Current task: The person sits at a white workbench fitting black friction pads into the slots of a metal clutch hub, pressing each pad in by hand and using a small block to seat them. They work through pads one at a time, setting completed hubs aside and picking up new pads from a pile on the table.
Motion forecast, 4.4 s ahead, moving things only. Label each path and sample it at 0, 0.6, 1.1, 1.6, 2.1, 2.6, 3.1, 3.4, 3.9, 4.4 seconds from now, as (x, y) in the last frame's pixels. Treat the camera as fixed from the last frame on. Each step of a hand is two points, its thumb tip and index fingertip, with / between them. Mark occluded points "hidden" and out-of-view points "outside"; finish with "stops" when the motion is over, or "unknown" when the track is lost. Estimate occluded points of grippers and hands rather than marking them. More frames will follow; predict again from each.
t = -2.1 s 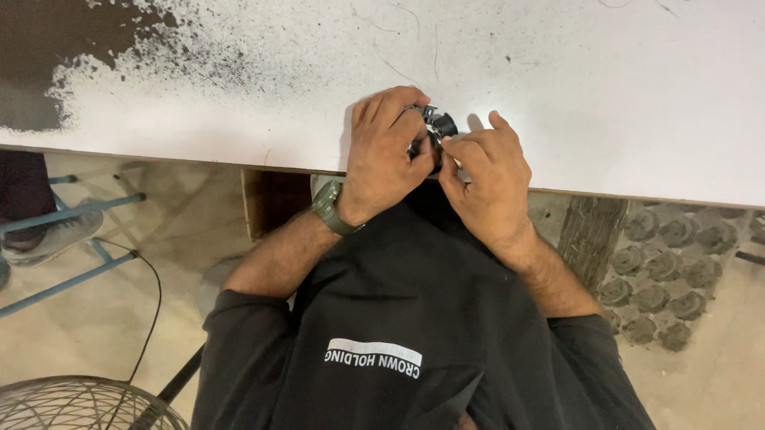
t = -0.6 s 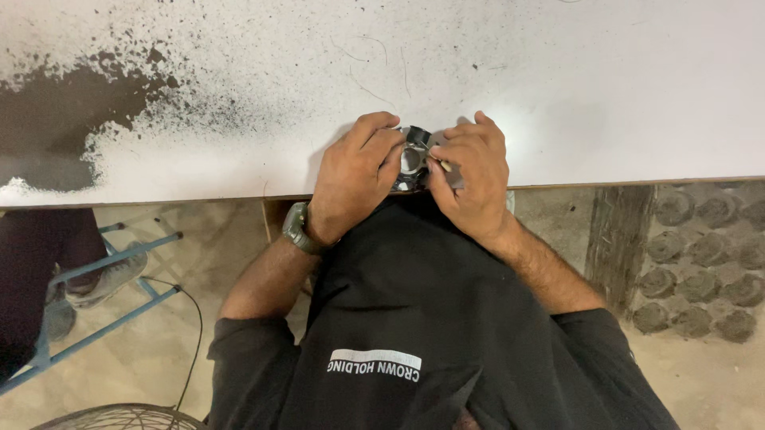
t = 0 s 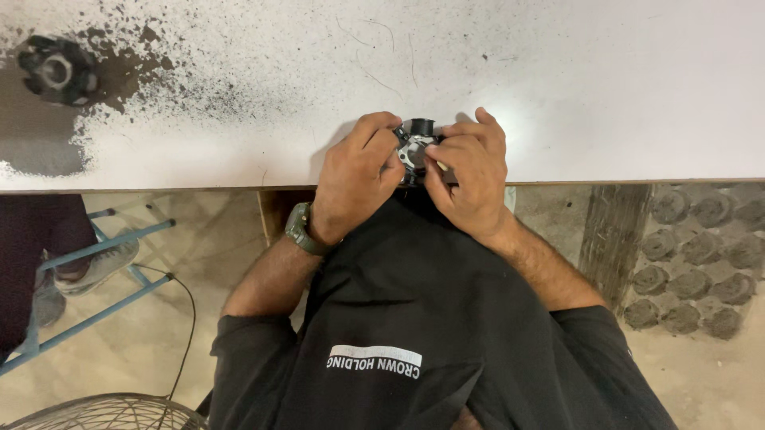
black and silver clutch hub: (415, 152) (427, 153) (576, 97) stops
black and silver clutch hub: (57, 69) (57, 69) (170, 81) (347, 142) (399, 149) (394, 153) stops
small beige-handled tool: (441, 165) (455, 161) (602, 98) (607, 98) (446, 163) (442, 160) (440, 166) (435, 165) (434, 162) (440, 161)
left hand: (391, 154)/(394, 143) (365, 149)/(363, 134) (233, 104)/(119, 34) (382, 157)/(372, 81) (410, 159)/(402, 134) (402, 155)/(391, 145) (401, 156)/(392, 142) (400, 151)/(397, 138) (405, 149)/(401, 141) (406, 149)/(399, 144)
right hand: (429, 157)/(432, 149) (448, 154)/(448, 147) (600, 113)/(608, 97) (591, 107)/(604, 97) (438, 162)/(445, 151) (431, 158)/(439, 147) (429, 162)/(435, 152) stops

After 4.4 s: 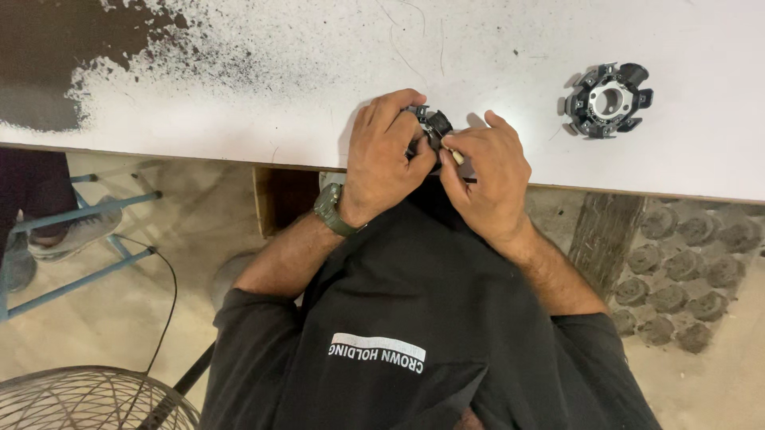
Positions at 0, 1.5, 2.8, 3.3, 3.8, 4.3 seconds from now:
left hand: (421, 140)/(416, 134) (420, 140)/(413, 135) (422, 142)/(417, 138) (420, 141)/(417, 134) (411, 139)/(406, 122) (401, 135)/(406, 123)

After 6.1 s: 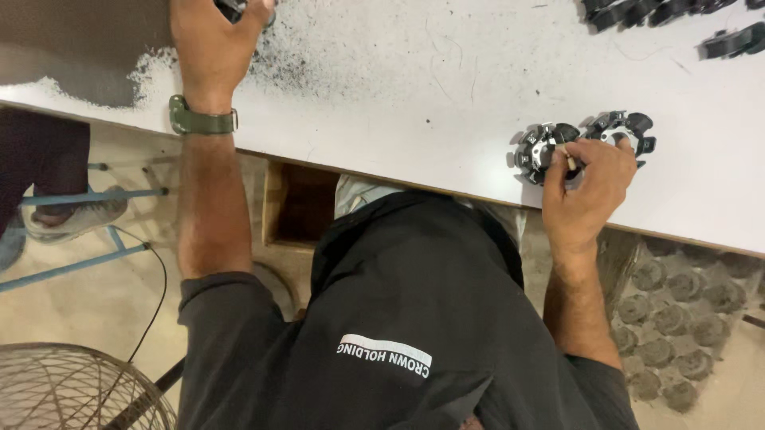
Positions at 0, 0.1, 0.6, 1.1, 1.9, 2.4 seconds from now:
black and silver clutch hub: (549, 154) (562, 149) (587, 146) stops
black and silver clutch hub: hidden (259, 11) (442, 129) (466, 144) stops
small beige-handled tool: (569, 160) (584, 156) (565, 190) (479, 168) stops
right hand: (558, 156)/(565, 154) (575, 151)/(584, 150) (561, 189)/(576, 187) (471, 167)/(480, 157) stops

